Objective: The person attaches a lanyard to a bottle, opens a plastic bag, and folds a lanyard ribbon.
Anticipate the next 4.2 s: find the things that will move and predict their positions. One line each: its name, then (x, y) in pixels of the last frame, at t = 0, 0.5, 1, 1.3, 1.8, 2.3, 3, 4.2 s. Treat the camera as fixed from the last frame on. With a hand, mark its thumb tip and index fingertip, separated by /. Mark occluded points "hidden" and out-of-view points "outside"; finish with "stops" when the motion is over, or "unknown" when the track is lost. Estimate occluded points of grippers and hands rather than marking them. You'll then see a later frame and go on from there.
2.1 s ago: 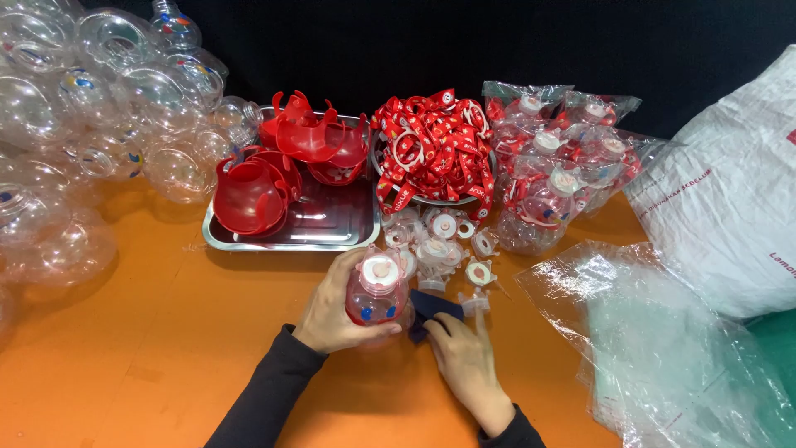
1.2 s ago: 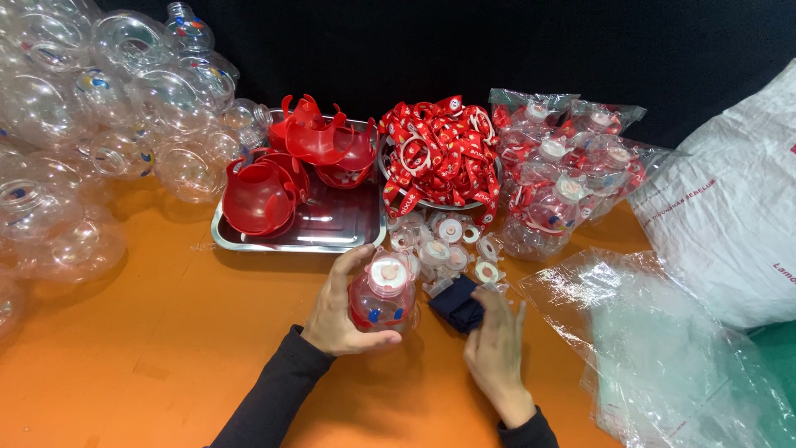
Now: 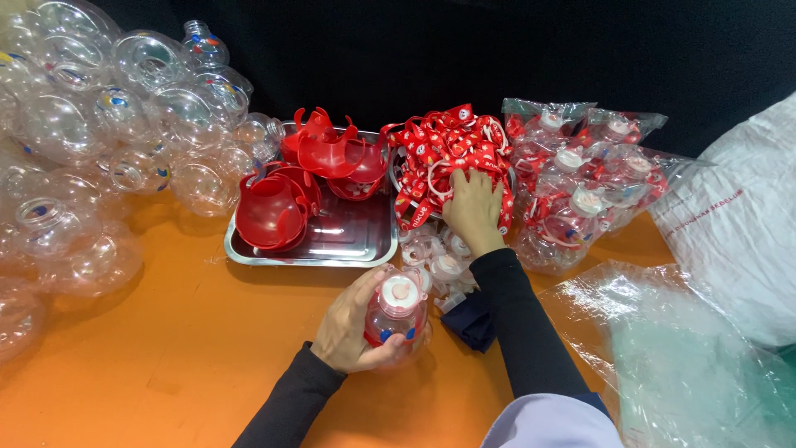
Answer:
red printed lanyard with white ring: (445, 178) (447, 183) (439, 181) (423, 201) (437, 177) (435, 172) (331, 275) (271, 340)
left hand: (403, 335)/(383, 275) (405, 336)/(384, 276) (368, 296)/(340, 235) (441, 243)/(399, 155) (419, 146)/(409, 114) (377, 112)/(390, 95) (278, 292)/(265, 252) (359, 232)/(367, 230)
right hand: (453, 203)/(455, 180) (482, 177)/(470, 184) (515, 188)/(504, 163) (498, 200)/(483, 179) (517, 205)/(505, 195) (540, 218)/(531, 221) (471, 255)/(452, 242) (419, 222)/(410, 233)

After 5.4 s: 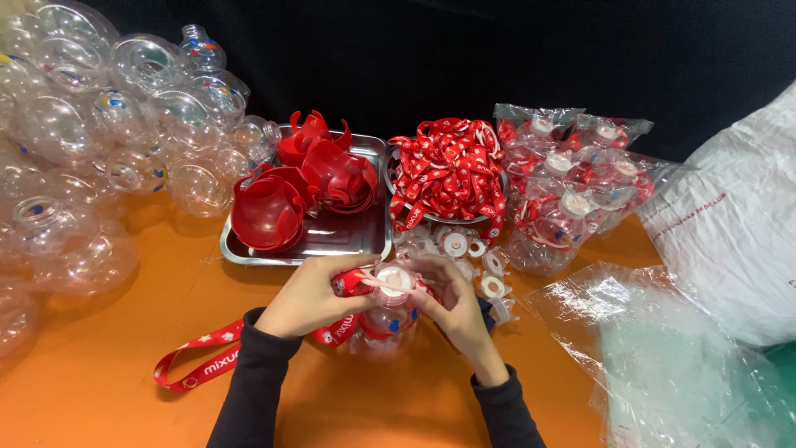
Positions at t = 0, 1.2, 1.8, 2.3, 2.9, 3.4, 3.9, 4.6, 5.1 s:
red printed lanyard with white ring: (236, 339) (241, 339) (235, 343) (236, 341) (334, 307) (327, 294) (324, 280) (324, 277) (340, 305)
left hand: (379, 300)/(380, 258) (383, 298)/(369, 292) (380, 310)/(366, 288) (365, 349)/(366, 286) (332, 299)/(339, 294) (311, 302)/(310, 291) (282, 250)/(289, 242) (292, 258)/(303, 235) (354, 306)/(358, 260)
right hand: (410, 292)/(413, 259) (412, 306)/(416, 300) (430, 310)/(426, 295) (391, 341)/(402, 271) (419, 341)/(421, 297) (444, 339)/(444, 313) (461, 303)/(461, 280) (435, 338)/(439, 315) (454, 291)/(426, 282)

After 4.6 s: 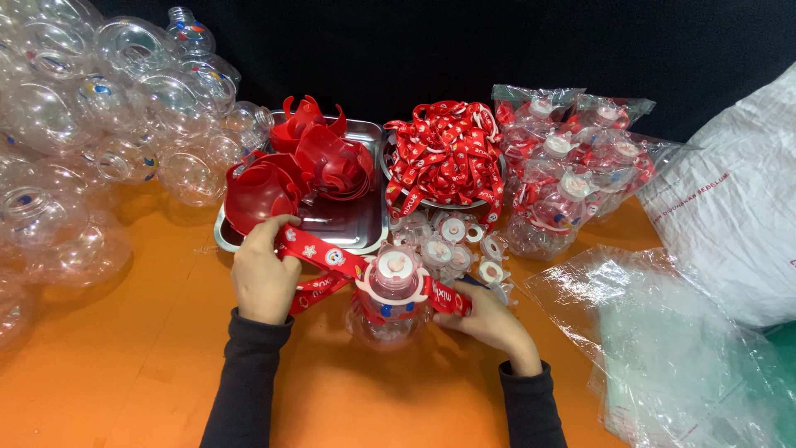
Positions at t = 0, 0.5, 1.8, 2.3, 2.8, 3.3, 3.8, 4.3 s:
clear bottle with white cap and blue eyes: (391, 301) (395, 306) (399, 311) (399, 310) (406, 310) (400, 317) stops
red printed lanyard with white ring: (321, 265) (337, 293) (295, 299) stops
left hand: (288, 247)/(299, 223) (351, 294)/(355, 248) (379, 275)/(368, 286) (375, 278)/(367, 293) (390, 272)/(374, 288) (382, 284)/(372, 286) (380, 271)/(377, 277) (368, 279)/(372, 282)
right hand: (434, 325)/(438, 302) (452, 277)/(424, 268) (401, 301)/(412, 267) (414, 305)/(423, 259) (434, 286)/(437, 288) (430, 281)/(426, 291) (430, 281)/(428, 283) (434, 274)/(426, 283)

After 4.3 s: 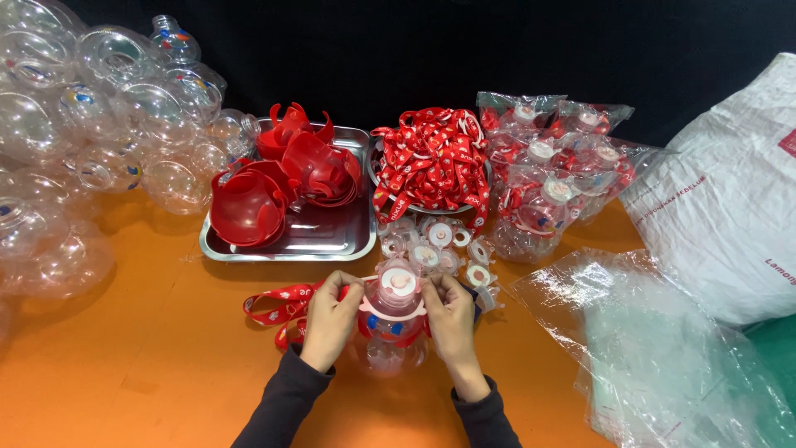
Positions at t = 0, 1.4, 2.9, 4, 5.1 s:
clear bottle with white cap and blue eyes: (392, 320) (395, 331) (397, 339) stops
red printed lanyard with white ring: (291, 309) (305, 305) (305, 314) (310, 312) (316, 315)
left hand: (360, 287)/(364, 291) (376, 319)/(383, 285) (393, 340)/(383, 291) (384, 326)/(386, 290) (372, 326)/(391, 295)
right hand: (426, 281)/(418, 290) (425, 299)/(398, 289) (419, 352)/(425, 329) (404, 360)/(423, 345) (403, 365)/(430, 352)

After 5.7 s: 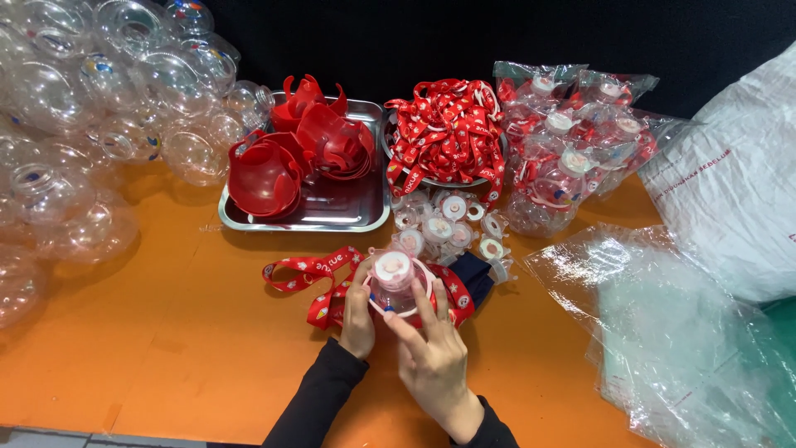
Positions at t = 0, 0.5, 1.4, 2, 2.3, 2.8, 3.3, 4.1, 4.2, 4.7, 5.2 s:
clear bottle with white cap and blue eyes: (396, 295) (424, 299) (436, 308) (437, 308) (437, 307) (433, 305) (433, 308) (424, 309) stops
left hand: (369, 282)/(388, 256) (410, 315)/(407, 262) (425, 323)/(418, 291) (424, 329)/(434, 293) (428, 326)/(420, 308) (420, 320)/(401, 318) (417, 320)/(395, 319) (429, 345)/(388, 312) (430, 339)/(392, 310) (421, 338)/(385, 314) (420, 341)/(382, 312)
right hand: (412, 329)/(388, 315) (422, 322)/(435, 315) (445, 331)/(453, 320) (441, 330)/(450, 317) (443, 331)/(454, 315) (438, 326)/(449, 325) (442, 333)/(465, 317) (457, 309)/(456, 301) (457, 310)/(456, 305) (437, 332)/(455, 299) (448, 325)/(443, 311)

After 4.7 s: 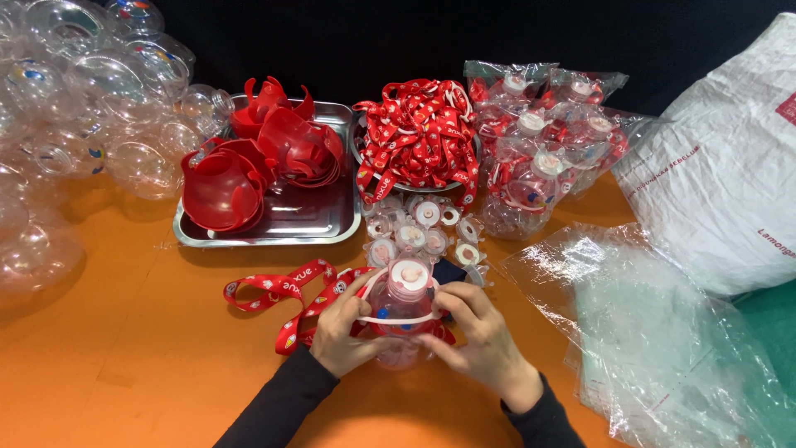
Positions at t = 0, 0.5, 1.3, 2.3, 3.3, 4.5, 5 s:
left hand: (404, 341)/(366, 319) (403, 345)/(363, 318) (400, 335)/(357, 317) (390, 322)/(376, 318) (382, 336)/(387, 279) (382, 339)/(378, 280) (375, 337)/(374, 277)
right hand: (419, 335)/(436, 301) (429, 327)/(424, 314) (420, 333)/(424, 327) (430, 327)/(442, 305) (438, 282)/(443, 301) (411, 262)/(397, 272) (410, 265)/(386, 268)

